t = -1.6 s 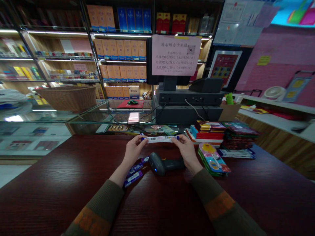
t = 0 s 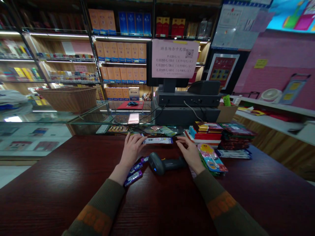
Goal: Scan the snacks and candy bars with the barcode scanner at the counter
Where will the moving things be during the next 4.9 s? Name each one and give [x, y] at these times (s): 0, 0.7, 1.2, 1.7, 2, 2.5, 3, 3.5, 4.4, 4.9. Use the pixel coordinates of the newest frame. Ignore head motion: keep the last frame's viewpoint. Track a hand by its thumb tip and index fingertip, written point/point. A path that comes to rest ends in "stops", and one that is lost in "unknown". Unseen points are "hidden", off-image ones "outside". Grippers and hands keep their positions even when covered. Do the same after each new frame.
black barcode scanner: [163, 165] [161, 164] [164, 160] [161, 154] [159, 153] [159, 153] [159, 154] [161, 164] stops
long white and purple candy bar: [158, 140] [153, 140] [151, 138] [150, 137] [150, 137] [150, 137] [150, 137] [150, 137] [154, 137] [157, 137]
left hand: [145, 144]/[148, 137] [140, 143]/[142, 137] [137, 142]/[140, 135] [137, 141]/[139, 135] [138, 141]/[139, 135] [137, 141]/[139, 135] [137, 141]/[139, 135] [137, 141]/[139, 135] [140, 141]/[141, 135] [143, 143]/[144, 135]
right hand: [177, 142]/[177, 138] [169, 171]/[163, 157] [172, 166]/[167, 156] [169, 160]/[164, 149] [166, 159]/[161, 149] [165, 159]/[161, 150] [166, 161]/[162, 150] [168, 171]/[162, 157] [169, 140]/[170, 136] [169, 137]/[172, 137]

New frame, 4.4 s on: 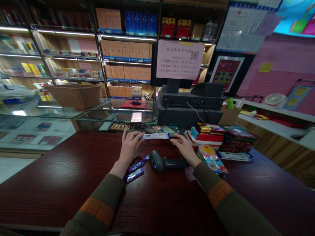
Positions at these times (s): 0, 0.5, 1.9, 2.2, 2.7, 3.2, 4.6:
long white and purple candy bar: [156, 136] [159, 136] [230, 148] [239, 152] [241, 153] [237, 152] [235, 154]
left hand: [143, 140]/[144, 133] [145, 141]/[147, 134] [207, 150]/[211, 143] [222, 155]/[223, 151] [227, 154]/[228, 152] [224, 152]/[223, 150] [216, 150]/[214, 148]

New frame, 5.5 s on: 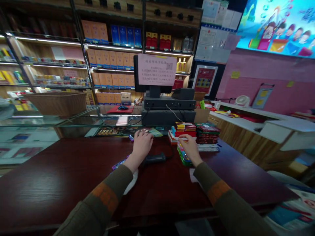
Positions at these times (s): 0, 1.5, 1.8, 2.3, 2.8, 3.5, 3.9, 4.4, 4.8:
short purple candy stick: hidden [130, 156] [132, 151] [133, 139] [138, 140] [140, 142] [138, 142] [136, 140] [129, 139]
left hand: [152, 139]/[153, 139] [130, 158]/[133, 151] [128, 153]/[132, 147] [129, 142]/[129, 136] [133, 142]/[133, 138] [133, 143]/[135, 139] [134, 145]/[136, 141] [130, 143]/[133, 139] [124, 142]/[127, 138]
right hand: [180, 139]/[179, 138] [152, 144]/[151, 145] [151, 143]/[150, 144] [146, 141]/[145, 139] [143, 142]/[143, 138] [144, 141]/[142, 139] [145, 142]/[142, 139] [145, 143]/[141, 137] [146, 158]/[144, 149]

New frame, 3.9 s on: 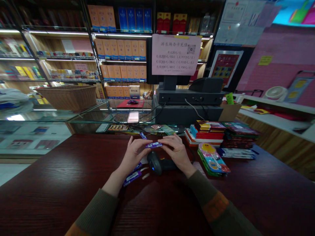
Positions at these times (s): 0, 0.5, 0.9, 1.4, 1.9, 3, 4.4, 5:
black barcode scanner: [160, 164] [160, 164] [160, 164] [160, 163] [157, 160] [158, 161] [169, 165] [169, 165]
short purple candy stick: [154, 145] [150, 141] [143, 139] [138, 138] [137, 139] [138, 138] [161, 144] [181, 141]
left hand: [149, 149]/[151, 143] [144, 145]/[148, 141] [137, 143]/[140, 139] [132, 142]/[135, 138] [132, 142]/[135, 139] [133, 143]/[136, 139] [154, 148]/[157, 144] [176, 144]/[175, 138]
right hand: [162, 145]/[158, 142] [162, 146]/[157, 139] [163, 164]/[160, 152] [166, 170]/[161, 158] [160, 169]/[160, 157] [162, 171]/[160, 156] [167, 148]/[165, 141] [189, 147]/[187, 142]

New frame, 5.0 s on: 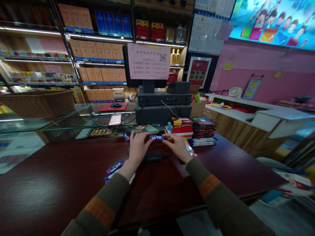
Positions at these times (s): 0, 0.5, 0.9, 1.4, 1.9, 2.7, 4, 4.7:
short purple candy stick: [157, 137] [181, 138] [198, 142] [204, 148] [202, 151] [213, 148] stops
left hand: [152, 139]/[151, 135] [174, 141]/[176, 134] [193, 146]/[194, 138] [195, 151]/[196, 141] [186, 149]/[188, 139] [177, 146]/[180, 137] [130, 139]/[135, 136] [128, 142]/[130, 138]
right hand: [164, 141]/[162, 136] [187, 141]/[185, 138] [204, 145]/[201, 141] [208, 152]/[207, 150] [202, 156]/[206, 155] [212, 148]/[214, 147] [167, 139]/[164, 137] [157, 139]/[154, 138]

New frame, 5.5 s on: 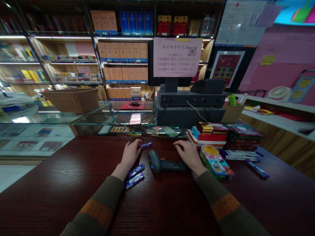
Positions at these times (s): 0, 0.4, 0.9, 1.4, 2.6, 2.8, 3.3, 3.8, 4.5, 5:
black barcode scanner: [163, 165] [163, 165] [163, 165] [163, 165] [163, 165] [163, 165] [163, 165] [160, 163] [159, 162] [159, 158]
short purple candy stick: [146, 146] [152, 143] [157, 143] [157, 143] [158, 145] [158, 144] [158, 144] [147, 139] [142, 138] [142, 139]
left hand: [140, 148]/[143, 143] [145, 144]/[147, 140] [150, 145]/[152, 142] [152, 147]/[153, 139] [152, 146]/[154, 144] [152, 147]/[155, 143] [151, 146]/[154, 144] [140, 142]/[143, 140] [136, 141]/[137, 139] [136, 141]/[138, 140]
right hand: [177, 146]/[174, 146] [168, 143]/[165, 142] [163, 144]/[162, 141] [165, 146]/[163, 142] [166, 145]/[163, 144] [166, 144]/[163, 143] [166, 145]/[163, 144] [163, 171]/[160, 155] [165, 167]/[162, 159] [162, 163]/[162, 155]

